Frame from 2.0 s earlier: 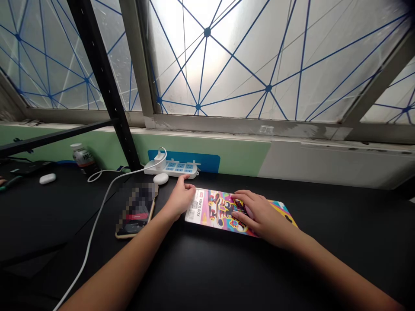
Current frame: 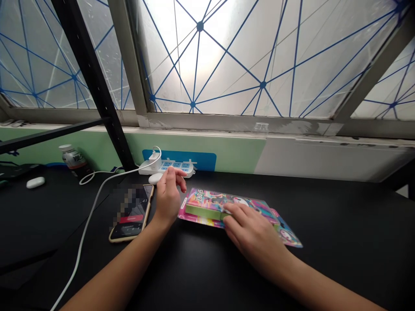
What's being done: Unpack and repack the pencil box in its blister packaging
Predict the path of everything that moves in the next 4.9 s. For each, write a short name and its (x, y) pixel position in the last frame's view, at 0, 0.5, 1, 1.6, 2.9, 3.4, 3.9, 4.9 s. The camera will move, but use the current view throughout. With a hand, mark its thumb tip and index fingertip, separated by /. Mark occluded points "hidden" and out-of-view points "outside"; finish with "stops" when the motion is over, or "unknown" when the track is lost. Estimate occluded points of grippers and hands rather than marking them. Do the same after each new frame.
colorful printed backing card: (239, 219) (235, 220) (230, 230) (225, 208) (228, 203) (227, 202) (243, 205) (286, 206)
clear plastic blister tray: (232, 212) (227, 210) (225, 211) (222, 205) hidden hidden hidden (215, 201)
green cartoon pencil box: (224, 207) (224, 209) (223, 209) (220, 205) hidden hidden hidden (214, 201)
left hand: (173, 167)/(187, 176) (215, 217)/(212, 195) (215, 222)/(212, 193) (210, 200)/(204, 173) (220, 225)/(216, 190) (218, 219)/(207, 187) (217, 219)/(206, 186) (216, 215)/(206, 187)
right hand: (230, 220)/(226, 224) (223, 231)/(222, 231) (241, 229)/(235, 197) (232, 220)/(231, 190) (221, 229)/(212, 211) (219, 243)/(209, 209) (246, 237)/(233, 214) (257, 221)/(244, 208)

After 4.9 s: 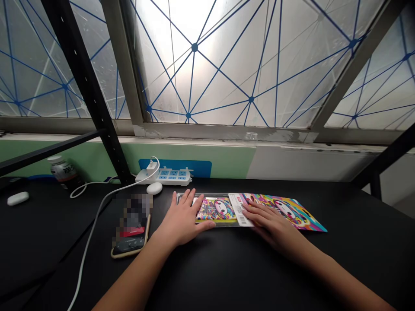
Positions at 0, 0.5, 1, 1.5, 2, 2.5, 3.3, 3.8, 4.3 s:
colorful printed backing card: (276, 210) (275, 210) (277, 213) (293, 214) (263, 265) (217, 239) (216, 219) stops
clear plastic blister tray: (214, 210) (214, 207) (215, 209) (210, 207) (211, 203) (214, 205) (213, 203) stops
green cartoon pencil box: (213, 209) (212, 207) (213, 209) (208, 208) (208, 203) (210, 204) (209, 203) (209, 203) (218, 248)
left hand: (215, 223)/(204, 196) (213, 220)/(207, 199) (211, 214)/(208, 200) (200, 209)/(200, 199) (198, 206)/(199, 197) (200, 208)/(201, 197) (202, 207)/(200, 195) (193, 203)/(192, 188) (188, 263)/(195, 238)
right hand: (252, 226)/(240, 214) (254, 221)/(240, 209) (261, 222)/(243, 212) (274, 221)/(256, 209) (240, 291)/(218, 271) (182, 270)/(178, 246) (225, 210)/(222, 197) (231, 206)/(228, 196) (260, 265)/(247, 256)

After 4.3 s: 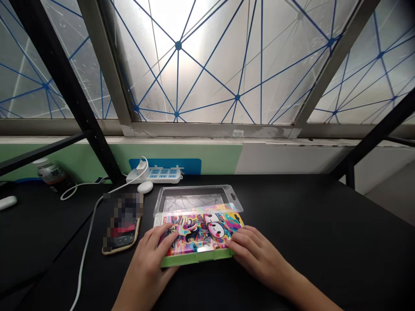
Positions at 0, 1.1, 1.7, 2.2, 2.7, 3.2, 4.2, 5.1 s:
green cartoon pencil box: (201, 239) (209, 241) (204, 235) (198, 234) (200, 236) (203, 232) (203, 237) (200, 229)
left hand: (174, 253)/(180, 232) (177, 256)/(167, 222) (173, 241)/(169, 226) (175, 251)/(162, 217) (173, 255)/(159, 215) (174, 254)/(161, 214) (167, 247)/(164, 219) (172, 247)/(154, 215)
right hand: (237, 251)/(226, 244) (251, 243)/(237, 222) (232, 227)/(236, 228) (205, 225)/(199, 216) (198, 224)/(197, 219) (198, 220)/(198, 217) (245, 275)/(239, 229) (233, 241)/(236, 216)

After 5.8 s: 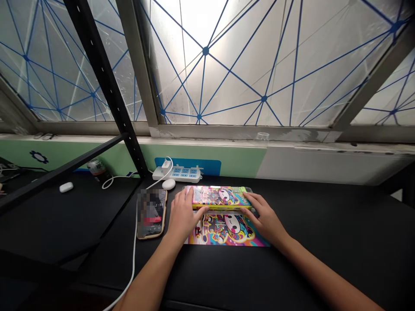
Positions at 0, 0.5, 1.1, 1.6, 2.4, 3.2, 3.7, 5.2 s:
colorful printed backing card: (224, 228) (224, 228) (221, 231) (228, 233) (225, 234) (229, 248) (259, 251) (264, 216)
clear plastic blister tray: (219, 197) (219, 197) (219, 202) (215, 199) (212, 199) (213, 200) (209, 203) (208, 207)
green cartoon pencil box: (220, 198) (218, 198) (216, 201) (212, 199) (209, 198) (210, 198) (208, 201) (204, 205)
left hand: (204, 206)/(192, 189) (228, 207)/(220, 194) (232, 208)/(225, 193) (229, 207)/(222, 192) (225, 205)/(219, 192) (223, 201)/(220, 191) (224, 208)/(220, 194) (224, 224)/(220, 199)
right hand: (243, 208)/(241, 195) (241, 219)/(237, 207) (232, 253)/(222, 232) (232, 257)/(224, 235) (231, 255)/(222, 223) (226, 234)/(229, 226) (246, 213)/(258, 219) (245, 201)/(249, 202)

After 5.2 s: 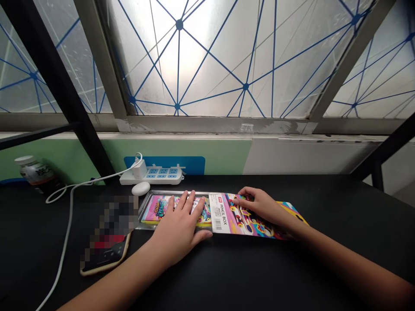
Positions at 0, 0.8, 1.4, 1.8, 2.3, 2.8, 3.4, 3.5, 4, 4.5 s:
colorful printed backing card: (256, 216) (268, 210) (243, 210) (226, 209) (228, 209) (230, 211) (227, 210) (228, 211) (227, 209) (224, 209)
clear plastic blister tray: (187, 211) (216, 207) (193, 193) hidden hidden hidden hidden hidden hidden hidden
green cartoon pencil box: (185, 210) (211, 206) hidden hidden hidden hidden hidden hidden hidden hidden
left hand: (210, 232)/(205, 200) (191, 196)/(190, 187) (200, 207)/(198, 192) (198, 210)/(197, 195) (198, 211)/(197, 193) (201, 213)/(204, 202) (199, 212)/(202, 195) (192, 205)/(193, 186) (171, 186)/(175, 181) (177, 185)/(181, 181)
right hand: (234, 200)/(238, 201) (248, 195)/(250, 195) (216, 197)/(219, 190) (197, 196)/(199, 193) (243, 200)/(241, 191) (241, 203)/(237, 195) (229, 230)/(215, 206) (228, 232)/(214, 207) (228, 238)/(216, 204) (215, 248)/(209, 204)

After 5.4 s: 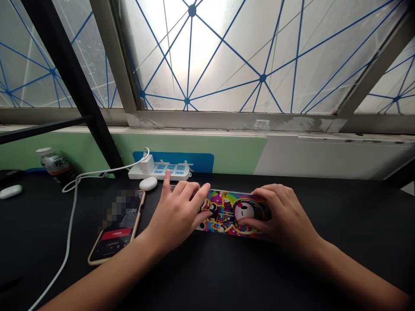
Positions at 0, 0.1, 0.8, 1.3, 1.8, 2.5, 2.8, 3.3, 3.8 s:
colorful printed backing card: (228, 213) (226, 216) (218, 227) (217, 221) (223, 193) (215, 209) stops
clear plastic blister tray: hidden (226, 195) (212, 208) (215, 204) (225, 211) hidden hidden hidden hidden
green cartoon pencil box: hidden (226, 196) (211, 207) (215, 203) (225, 210) hidden hidden hidden hidden
left hand: (209, 209)/(209, 188) (209, 210)/(208, 200) (212, 221)/(205, 190) (211, 220)/(210, 186) (218, 219)/(218, 187) (213, 229)/(207, 212) (220, 233)/(207, 199) (217, 230)/(206, 200) (210, 227)/(201, 197)
right hand: (242, 218)/(251, 194) (247, 216)/(253, 201) (236, 233)/(238, 230) (240, 226)/(241, 185) (247, 219)/(251, 194) (238, 228)/(229, 211) (234, 233)/(225, 207) (233, 234)/(226, 209) (224, 244)/(218, 207)

